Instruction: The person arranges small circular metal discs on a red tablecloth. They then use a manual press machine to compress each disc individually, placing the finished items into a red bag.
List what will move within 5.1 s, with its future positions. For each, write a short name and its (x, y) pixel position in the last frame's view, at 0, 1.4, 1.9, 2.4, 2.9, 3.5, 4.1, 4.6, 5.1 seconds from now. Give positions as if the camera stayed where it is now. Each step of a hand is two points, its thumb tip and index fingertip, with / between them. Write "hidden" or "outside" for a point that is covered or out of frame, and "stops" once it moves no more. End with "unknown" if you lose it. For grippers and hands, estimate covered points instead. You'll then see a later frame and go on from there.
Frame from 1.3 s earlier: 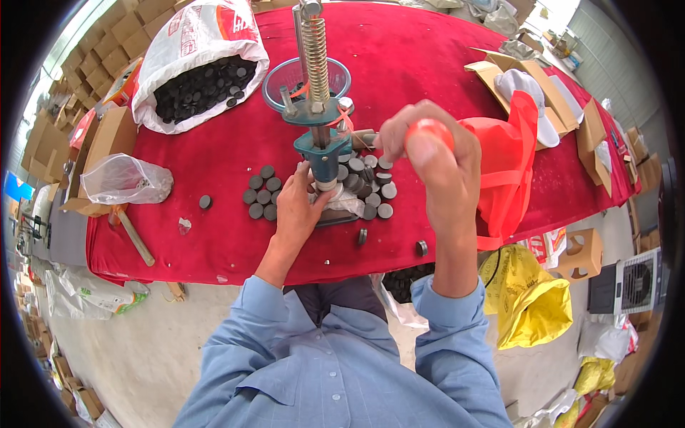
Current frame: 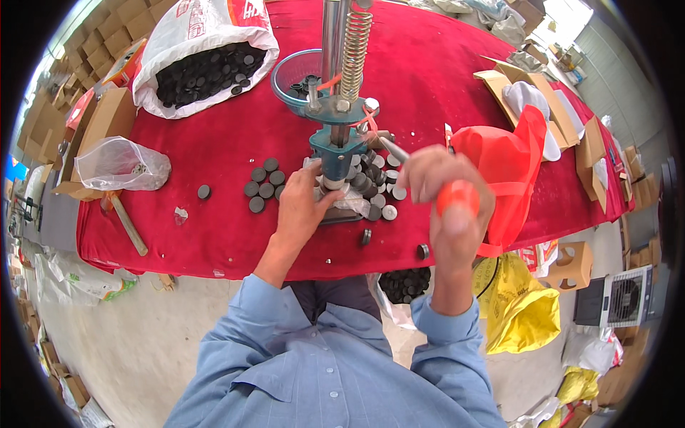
press lever with red knob: (457, 199) (420, 274) (464, 149) (428, 268) (420, 270) (449, 217) (417, 277) (449, 217) (448, 237)
dark round disc: (256, 204) (253, 210) (320, 192) hidden hidden hidden hidden hidden hidden
dark round disc: (265, 190) (265, 190) (265, 190) (266, 189) (268, 189) (305, 193) hidden hidden hidden
dark round disc: (276, 178) (276, 178) (276, 178) (276, 178) (276, 178) (276, 178) (287, 186) (297, 193) hidden
left hand: (333, 193)/(321, 166) (264, 207)/(256, 191) (326, 199)/(310, 173) (279, 192)/(271, 175) (266, 199)/(261, 184) (311, 202)/(297, 173) (288, 183)/(286, 166) (301, 201)/(293, 176) (319, 192)/(308, 168)
right hand: (439, 212)/(421, 198) (400, 286)/(398, 262) (446, 152)/(426, 159) (409, 276)/(405, 251) (399, 283)/(398, 256) (425, 230)/(418, 210) (398, 288)/(399, 262) (424, 228)/(416, 209) (423, 252)/(415, 230)

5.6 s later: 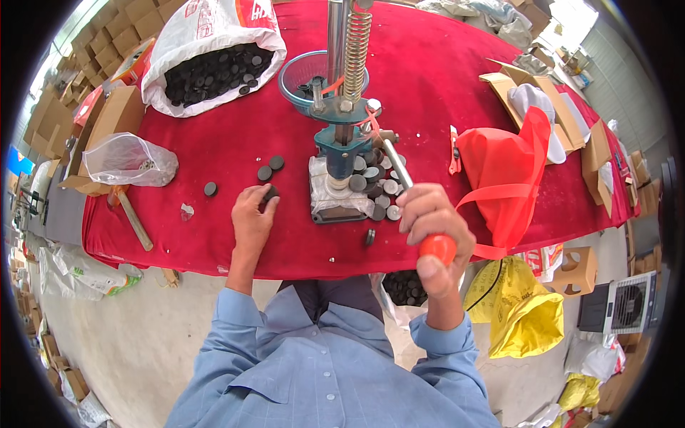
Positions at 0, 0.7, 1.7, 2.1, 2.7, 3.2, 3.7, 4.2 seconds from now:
press lever with red knob: (437, 250) (470, 151) (462, 156) (470, 138) (423, 272) (465, 155) (420, 278) (450, 224)
dark round disc: (269, 196) (325, 193) hidden hidden hidden hidden hidden hidden
dark round disc: (264, 173) (264, 173) (303, 187) (323, 195) hidden hidden hidden hidden
dark round disc: (276, 163) (276, 163) (276, 163) (276, 163) (279, 167) (326, 193) hidden hidden
dark round disc: (210, 188) (210, 188) (210, 188) (210, 188) (210, 188) (210, 188) (210, 188) (260, 187)
left hand: (276, 200)/(269, 183) (341, 195)/(327, 168) (304, 194)/(298, 180) (338, 195)/(327, 172) (284, 175)/(282, 158) (342, 195)/(326, 163) (269, 176)/(257, 161) (267, 192)/(259, 175)
right hand: (412, 260)/(413, 237) (449, 146)/(426, 157) (439, 157)/(424, 162) (448, 123)/(427, 145) (399, 283)/(401, 257) (436, 157)/(423, 157) (395, 288)/(398, 264) (419, 232)/(418, 213)

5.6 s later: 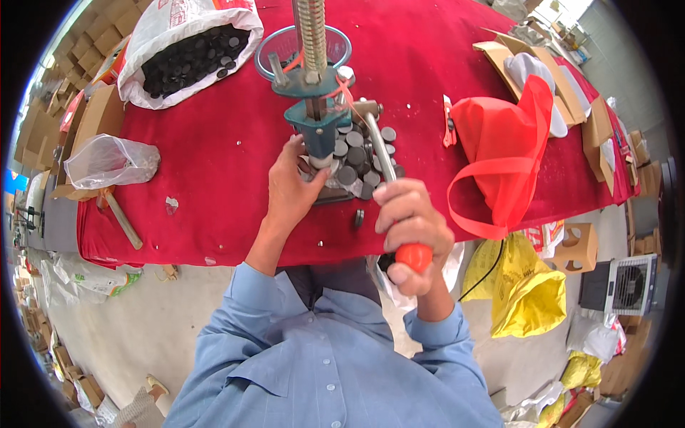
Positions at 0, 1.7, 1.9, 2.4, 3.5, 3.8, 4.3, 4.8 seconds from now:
press lever with red knob: (413, 257) (383, 48) stops
large bunch of dark discs: (363, 160) (360, 164) (372, 170) (384, 170) (459, 230) (458, 222) hidden hidden
small bunch of dark discs: hidden hidden hidden hidden (377, 159) (377, 159) (377, 159) (399, 160)
left hand: (326, 171)/(305, 136) (372, 221)/(352, 175) (383, 226)/(365, 177) (398, 234)/(370, 178) (455, 245)/(460, 200) (462, 236)/(465, 205) (466, 263)/(475, 235) (383, 187)/(376, 147)
right hand: (384, 270)/(391, 243) (309, 140)/(314, 112) (344, 135)/(341, 121) (350, 144)/(346, 129) (462, 196)/(458, 199) (465, 204)/(460, 205) (480, 230)/(474, 236) (431, 168)/(439, 156)

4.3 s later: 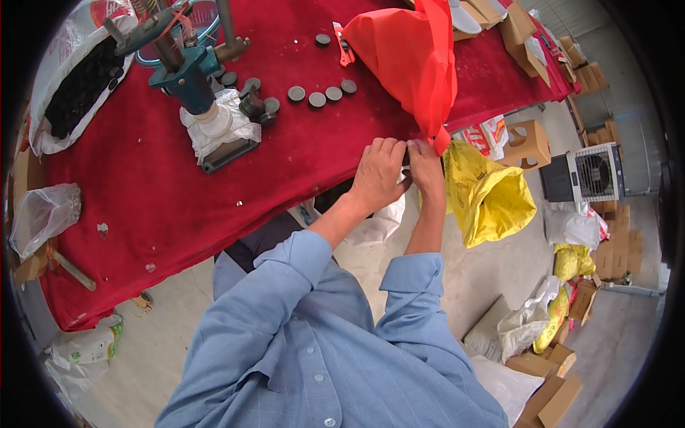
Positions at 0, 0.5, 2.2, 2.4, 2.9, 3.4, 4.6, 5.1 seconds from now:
small bunch of dark discs: (273, 102) (296, 95) (318, 136) (340, 131) (378, 142) hidden hidden hidden
white woven sack of discs: (366, 217) (366, 217) (366, 217) (366, 217) (366, 217) (366, 217) (356, 196) (353, 200)
left hand: (406, 177)/(405, 144) (287, 127)/(265, 88) (327, 150)/(297, 106) (349, 155)/(323, 105) (384, 143)/(371, 114) (401, 167)/(400, 155) unknown
right hand: (410, 139)/(407, 148) (335, 92)/(340, 78) (306, 115)/(301, 108) (333, 115)/(327, 107) (384, 126)/(373, 119) (405, 120)/(397, 111) (406, 179)/(405, 192) (404, 195)/(408, 204)

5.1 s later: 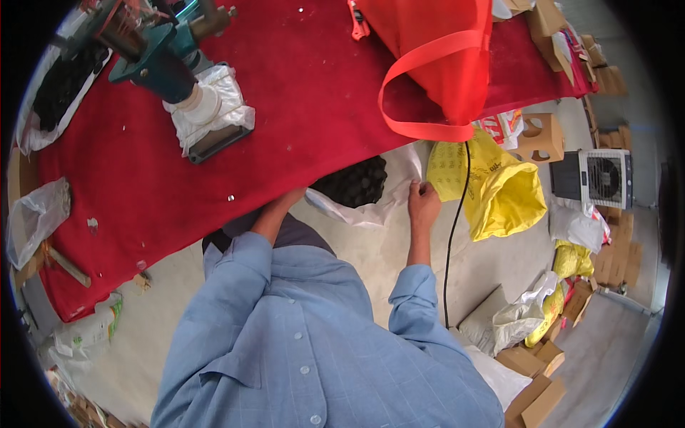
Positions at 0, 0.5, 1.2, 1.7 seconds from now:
white woven sack of discs: (359, 185) (370, 182) (188, 238) (188, 238)
right hand: (414, 182)/(417, 191) (327, 189)/(327, 185) (223, 123)/(222, 69) (220, 131)/(223, 82)

